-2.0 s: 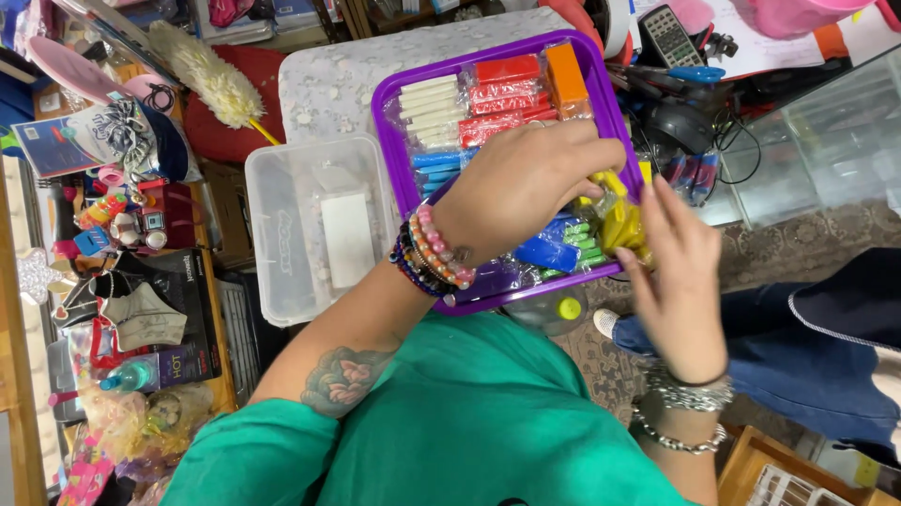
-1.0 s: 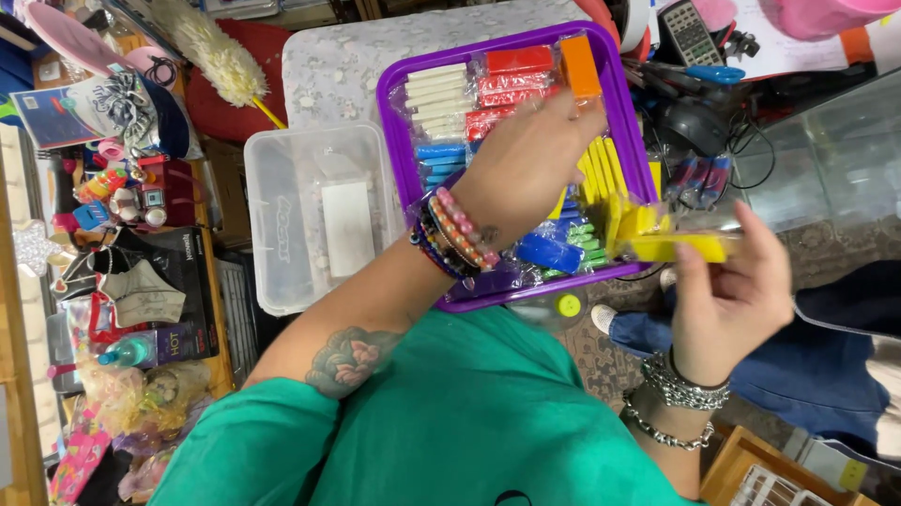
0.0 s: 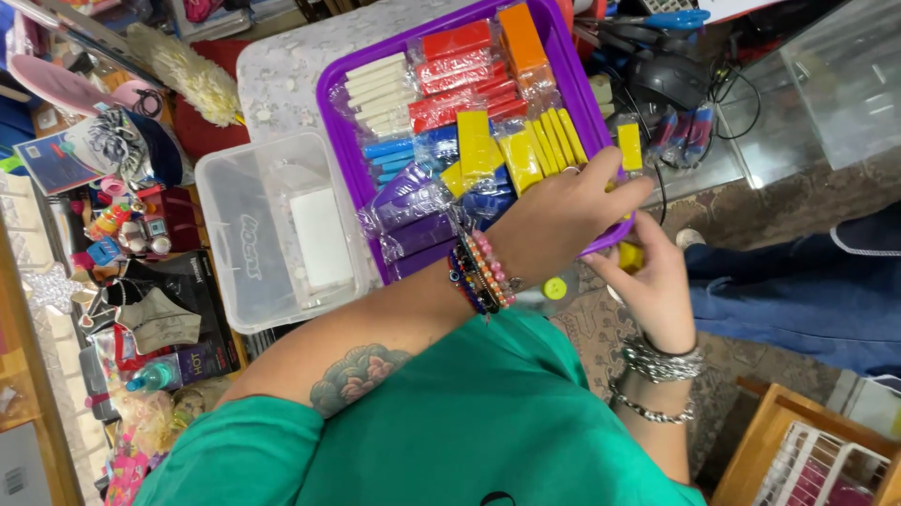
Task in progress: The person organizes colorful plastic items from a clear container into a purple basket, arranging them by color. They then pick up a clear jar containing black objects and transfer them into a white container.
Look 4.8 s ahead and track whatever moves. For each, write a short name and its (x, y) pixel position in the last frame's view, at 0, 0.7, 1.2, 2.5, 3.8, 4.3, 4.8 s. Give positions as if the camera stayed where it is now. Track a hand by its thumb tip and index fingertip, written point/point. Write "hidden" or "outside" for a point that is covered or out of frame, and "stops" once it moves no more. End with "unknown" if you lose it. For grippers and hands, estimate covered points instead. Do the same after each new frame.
yellow wrapped bar: (629, 256) (631, 250) (666, 237) (585, 211) (584, 188) stops
left hand: (617, 212)/(630, 195) (610, 210)/(640, 175) (596, 173)/(600, 173) (573, 181)/(581, 178) (597, 206)/(595, 194) (595, 263)/(589, 240) (584, 269)/(582, 243)
right hand: (590, 253)/(613, 230) (615, 243)/(620, 221) (739, 234)/(839, 212) (581, 205)/(595, 189) (603, 199)/(592, 170) (601, 202)/(602, 169) (599, 202)/(604, 171)

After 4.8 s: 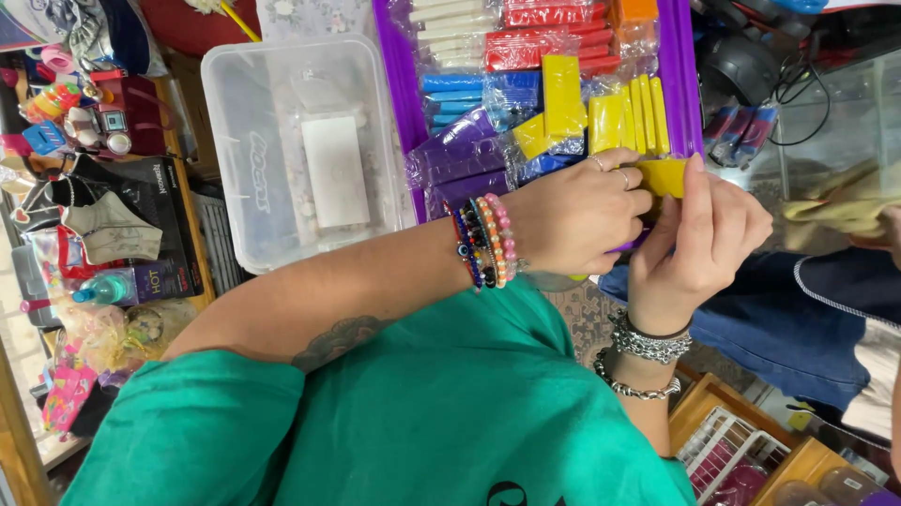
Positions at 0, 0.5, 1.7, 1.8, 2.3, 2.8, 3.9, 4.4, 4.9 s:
yellow wrapped bar: (663, 177) (665, 177) (669, 177) (670, 179) (668, 178) (664, 179) (671, 175) (679, 203) hidden
yellow wrapped bar: (607, 124) (607, 124) (607, 124) (607, 124) (607, 124) (607, 124) (607, 124) (662, 155) (742, 201)
left hand: (621, 257)/(624, 230) (627, 277)/(625, 224) (608, 281)/(609, 222) (607, 276)/(609, 220) (608, 284)/(608, 222) (628, 257)/(612, 242) (624, 259)/(638, 210) (627, 103)/(638, 90) (732, 202)/(742, 190)
right hand: (681, 195)/(698, 162) (681, 197)/(703, 164) (684, 199)/(705, 167) (684, 198)/(705, 167) (683, 197)/(704, 167) (683, 198)/(704, 166) (667, 190)/(651, 184) (745, 213)/(749, 190) (694, 209)/(839, 160)

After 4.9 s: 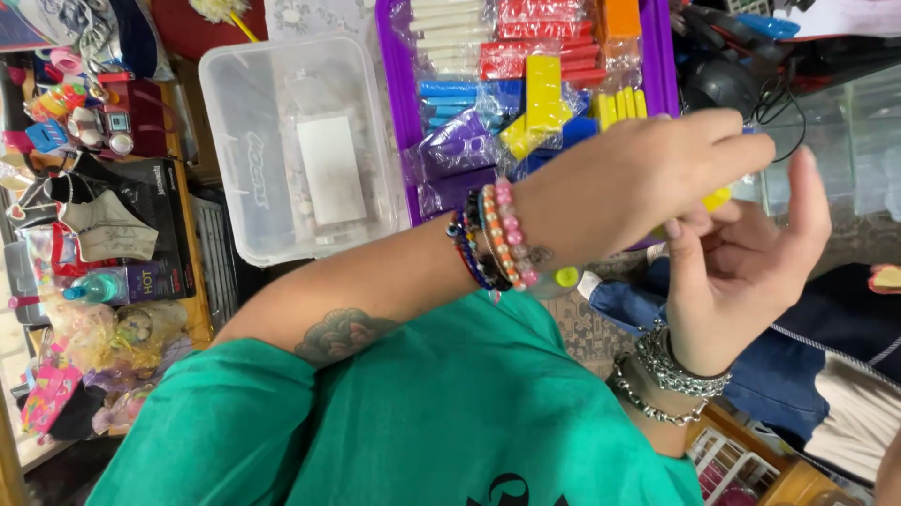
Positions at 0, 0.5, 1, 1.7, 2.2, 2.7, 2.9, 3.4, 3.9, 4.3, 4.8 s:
pair of yellow wrapped bars: (539, 103) (539, 103) (586, 82) (638, 105) (630, 117) (633, 108) stops
left hand: (707, 201)/(715, 188) (538, 106)/(513, 74) (535, 127)/(561, 54) (624, 160)/(630, 143) (604, 149)/(616, 112) (140, 172)/(139, 208) (153, 241)/(172, 292) (220, 291)/(214, 300) (157, 318)/(158, 324) (183, 320)/(190, 313) (223, 328)/(227, 317)
right hand: (674, 210)/(805, 165) (638, 215)/(661, 196) (615, 212)/(619, 193) (674, 107)/(667, 70) (628, 143)/(634, 82) (704, 123)/(713, 110) (762, 175)/(769, 157) (633, 147)/(640, 177) (596, 128)/(624, 146) (608, 116)/(625, 132) (458, 168)/(424, 129)

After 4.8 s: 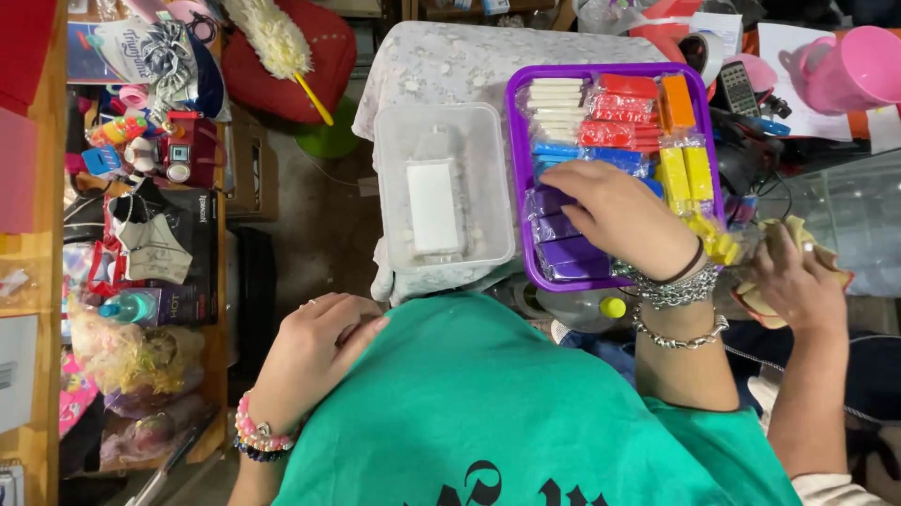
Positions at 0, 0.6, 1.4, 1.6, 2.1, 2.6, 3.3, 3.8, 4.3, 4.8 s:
left hand: (383, 325)/(378, 318) (385, 319)/(386, 314) (454, 419)/(475, 423) (486, 452)/(496, 455) outside/(496, 494) (500, 427)/(502, 418) (661, 471)/(648, 458) outside outside outside
right hand: (567, 210)/(542, 179) (544, 259)/(570, 207) (558, 432)/(572, 421) outside outside outside outside outside outside outside

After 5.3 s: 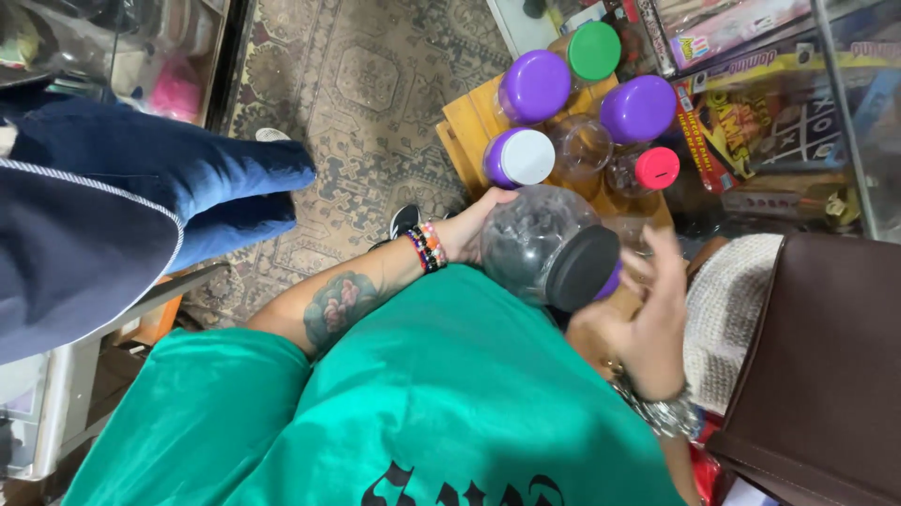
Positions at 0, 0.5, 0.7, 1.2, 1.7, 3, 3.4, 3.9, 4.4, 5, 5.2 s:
clear round plastic jar: (539, 245) (519, 220) (508, 213) (471, 203) (414, 232) outside outside outside outside outside outside
black jar lid: (583, 267) (567, 242) (556, 227) (581, 190) (527, 138) hidden hidden hidden hidden hidden hidden
bunch of black wrapped bars: (528, 239) (511, 214) (496, 203) (461, 190) (425, 230) outside outside outside outside outside outside
left hand: (523, 187)/(538, 221) (494, 171)/(511, 199) (478, 165)/(496, 192) (435, 152)/(466, 175) (347, 221)/(382, 213) outside outside outside outside outside outside
right hand: (582, 306)/(628, 234) (555, 280)/(612, 185) (533, 260)/(586, 175) (545, 225)/(592, 144) (516, 168)/(537, 104) outside outside outside outside outside outside

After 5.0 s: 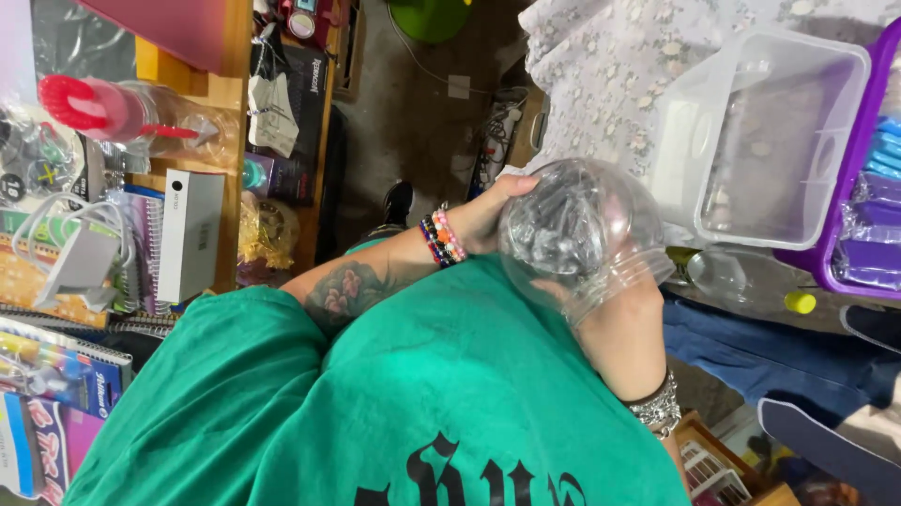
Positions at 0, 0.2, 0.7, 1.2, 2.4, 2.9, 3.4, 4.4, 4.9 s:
clear round plastic jar: (580, 233) (582, 240) (560, 240) (573, 253) (572, 308) (587, 300) (584, 266) (486, 245) (483, 167)
bunch of black wrapped bars: (560, 226) (568, 230) (582, 258) (612, 291) (625, 359) (625, 347) (671, 336) (598, 265) (812, 352)
left hand: (532, 180)/(570, 192) (534, 184)/(569, 197) (536, 187)/(558, 211) (559, 196)/(571, 226) (610, 262)/(596, 291) (618, 246)/(600, 278) (584, 203)/(591, 240) (461, 172)/(495, 195) (431, 151)/(460, 155)
right hand: (538, 278)/(614, 200) (551, 276)/(603, 229) (560, 278)/(596, 242) (576, 287)/(609, 260) (601, 345)/(635, 337) (596, 335)/(628, 328) (658, 324)/(691, 317) (629, 259)/(620, 255) (885, 363)/(868, 331)

